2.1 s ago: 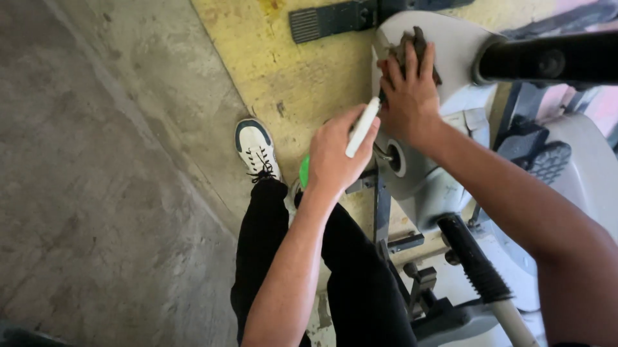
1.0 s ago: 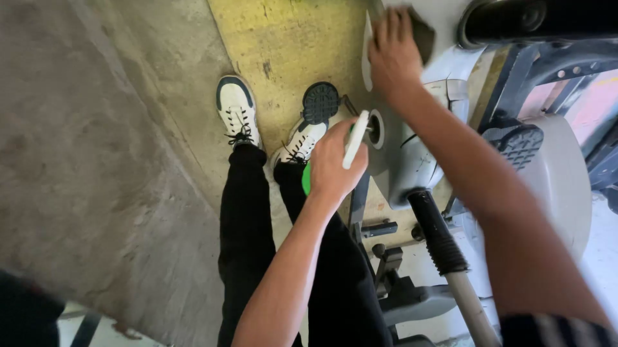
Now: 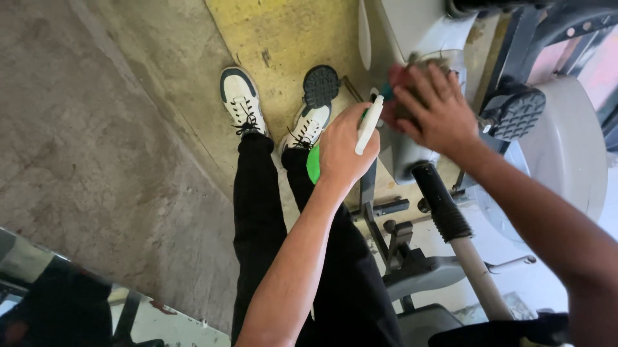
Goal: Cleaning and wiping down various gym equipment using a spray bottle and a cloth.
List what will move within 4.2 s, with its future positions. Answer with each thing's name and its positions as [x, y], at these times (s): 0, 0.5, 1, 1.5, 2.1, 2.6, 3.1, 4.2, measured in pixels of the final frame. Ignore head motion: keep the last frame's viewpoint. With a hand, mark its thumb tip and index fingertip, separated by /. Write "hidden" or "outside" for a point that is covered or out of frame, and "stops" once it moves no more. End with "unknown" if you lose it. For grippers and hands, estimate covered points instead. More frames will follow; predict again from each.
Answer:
green spray bottle with white nozzle: [340, 147] [317, 159] [289, 154] [293, 129] [300, 123] [302, 125] [299, 131] [292, 171]
red, blue and brown cleaning cloth: [417, 85] [416, 79] [399, 59] [377, 71] [362, 51] [319, 73] [334, 123] [355, 88]
black exercise bike pedal: [321, 85] [321, 85] [321, 85] [321, 85] [321, 85] [316, 84] [332, 144] [355, 134]
left hand: [369, 128]/[370, 106] [347, 144]/[350, 120] [319, 141]/[320, 118] [318, 117]/[322, 98] [322, 111]/[323, 95] [320, 113]/[324, 95] [319, 121]/[321, 103] [321, 159]/[325, 142]
right hand: [397, 126]/[396, 92] [394, 100]/[423, 69] [377, 84]/[368, 49] [353, 87]/[362, 64] [346, 61]/[348, 47] [310, 82]/[315, 65] [319, 128]/[324, 115] [346, 93]/[344, 77]

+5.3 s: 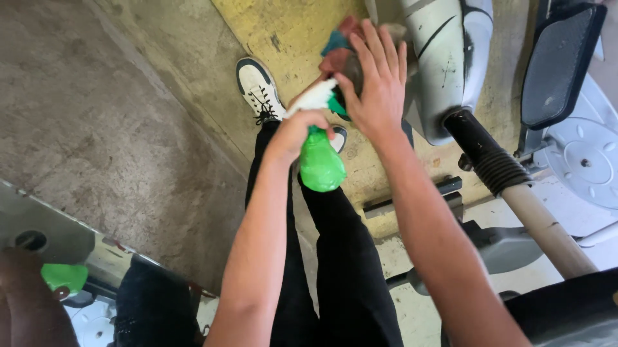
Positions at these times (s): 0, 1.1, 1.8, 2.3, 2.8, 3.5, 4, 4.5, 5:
green spray bottle with white nozzle: [320, 143] [327, 158] [325, 155] [327, 159] [327, 159] [332, 157] [332, 156] [329, 155] [318, 154]
red, blue and brown cleaning cloth: [350, 53] [348, 81] [360, 67] [350, 78] [361, 68] [374, 80] [366, 70] [371, 80] [357, 64]
black exercise bike pedal: [359, 82] [351, 82] [336, 84] [334, 96] [334, 95] [341, 89] [335, 84] [333, 68] [324, 76]
left hand: [324, 122]/[329, 78] [320, 129]/[335, 93] [349, 134]/[348, 104] [352, 139]/[352, 102] [352, 138]/[348, 107] [351, 135]/[343, 109] [347, 135]/[341, 107] [346, 133]/[338, 107] [345, 136]/[336, 101]
right hand: [337, 78]/[351, 39] [359, 90]/[346, 68] [360, 84]/[366, 57] [360, 91]/[344, 87] [367, 75]/[355, 70] [372, 97]/[369, 77] [363, 86]/[361, 72] [368, 100]/[362, 85] [361, 66]/[356, 38]

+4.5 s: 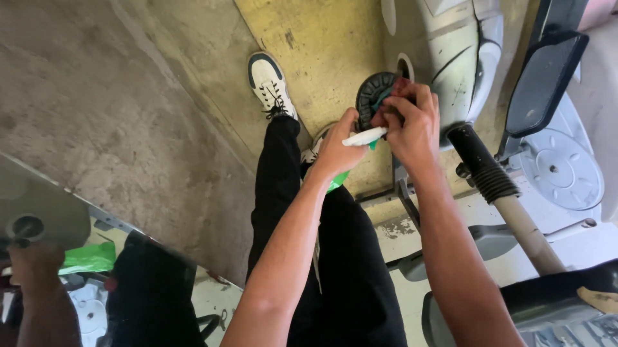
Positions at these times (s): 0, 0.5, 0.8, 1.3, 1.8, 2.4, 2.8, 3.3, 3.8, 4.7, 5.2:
green spray bottle with white nozzle: [348, 161] [337, 159] [345, 162] [349, 161] [352, 163] [346, 164] [340, 171] [333, 172] [331, 174] stops
red, blue and brown cleaning cloth: [394, 98] [380, 81] [382, 81] [395, 81] [397, 80] [386, 79] [385, 132] [388, 130] [407, 117] [383, 131] [379, 137]
left hand: [365, 142]/[359, 118] [364, 145]/[357, 112] [372, 143]/[359, 118] [370, 143]/[355, 113] [374, 147]/[359, 121] [365, 149]/[352, 114] [348, 154]/[363, 117] [343, 151]/[358, 132] [343, 152]/[362, 117] stops
right hand: [389, 116]/[386, 102] [384, 84]/[381, 58] [380, 65]/[391, 64] [397, 70]/[402, 55] [394, 72]/[403, 56] [380, 76]/[396, 72] [380, 142]/[374, 125] [379, 144]/[375, 132] [404, 126]/[404, 119] [375, 144]/[372, 138] [370, 144]/[368, 136]

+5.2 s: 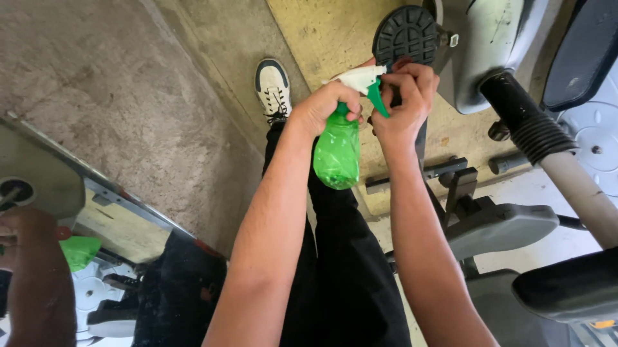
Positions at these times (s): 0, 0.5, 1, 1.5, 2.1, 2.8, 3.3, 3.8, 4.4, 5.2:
green spray bottle with white nozzle: [339, 135] [340, 135] [345, 132] [340, 115] [346, 116] [347, 124] [377, 85] [354, 121] [340, 113] [321, 134]
red, blue and brown cleaning cloth: [398, 82] [400, 87] [412, 46] [436, 64] [407, 51] [414, 45] [538, 14] [507, 27] [474, 41] [402, 54]
black exercise bike pedal: [406, 40] [406, 40] [399, 44] [405, 45] [401, 39] [398, 40] [437, 23] [423, 36] [416, 44] [384, 73]
left hand: [354, 104]/[377, 61] [357, 106]/[379, 61] [357, 106]/[376, 58] [363, 86]/[362, 29] [361, 88]/[380, 36] [354, 95]/[359, 85] [413, 76]/outside [417, 117]/[424, 51] [403, 112]/[416, 68] [367, 123]/[373, 86]
right hand: [387, 93]/[385, 81] [400, 76]/[402, 71] [415, 59]/[410, 37] [445, 50]/[452, 44] [413, 54]/[405, 29] [422, 56]/[415, 29] [526, 29]/outside unknown

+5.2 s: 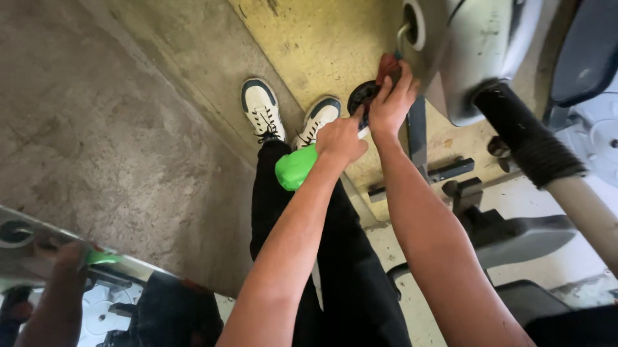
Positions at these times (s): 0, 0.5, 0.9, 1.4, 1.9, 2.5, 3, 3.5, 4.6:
green spray bottle with white nozzle: [311, 160] [297, 129] [299, 119] [303, 111] [313, 105] [315, 108] [319, 108] [326, 127] [406, 161]
red, blue and brown cleaning cloth: [390, 70] [341, 42] [366, 57] [356, 56] [358, 23] [416, 69] [416, 68] [465, 48] [495, 88]
black exercise bike pedal: [368, 100] [344, 68] [346, 65] [345, 43] [326, 18] outside stops
left hand: [358, 145]/[362, 105] [346, 111]/[334, 61] [353, 113]/[348, 105] [336, 99]/[340, 78] [343, 89]/[346, 66] [350, 102]/[355, 73] [357, 98]/[362, 68] [364, 120]/[375, 93] [449, 156]/[473, 132]
right hand: [386, 79]/[400, 61] [347, 55]/[341, 34] [366, 65]/[371, 44] [349, 63]/[360, 48] [352, 44]/[351, 32] [401, 86]/[397, 61] [394, 77]/[397, 53] [432, 56]/[449, 19] [459, 102]/[495, 77]

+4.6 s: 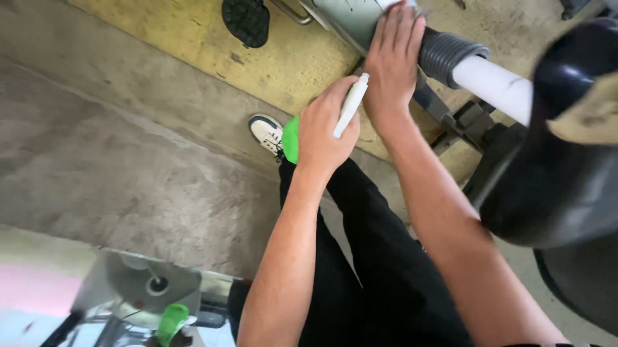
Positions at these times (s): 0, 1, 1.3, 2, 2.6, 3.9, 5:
green spray bottle with white nozzle: [317, 127] outside outside [309, 294] [456, 300] [341, 122] [349, 93]
red, blue and brown cleaning cloth: [401, 24] [484, 276] [566, 283] [471, 312] [431, 314] [355, 96] [360, 31]
left hand: [351, 106]/[355, 78] outside/[617, 301] outside [408, 286]/[508, 247] [477, 311]/[503, 274] [360, 124]/[358, 116] [352, 98]/[367, 86]
right hand: [380, 52]/[392, 16] [498, 290]/[504, 228] [576, 299]/[603, 229] [472, 332]/[512, 280] [441, 325]/[452, 291] [342, 103]/[365, 105] [349, 42]/[370, 35]

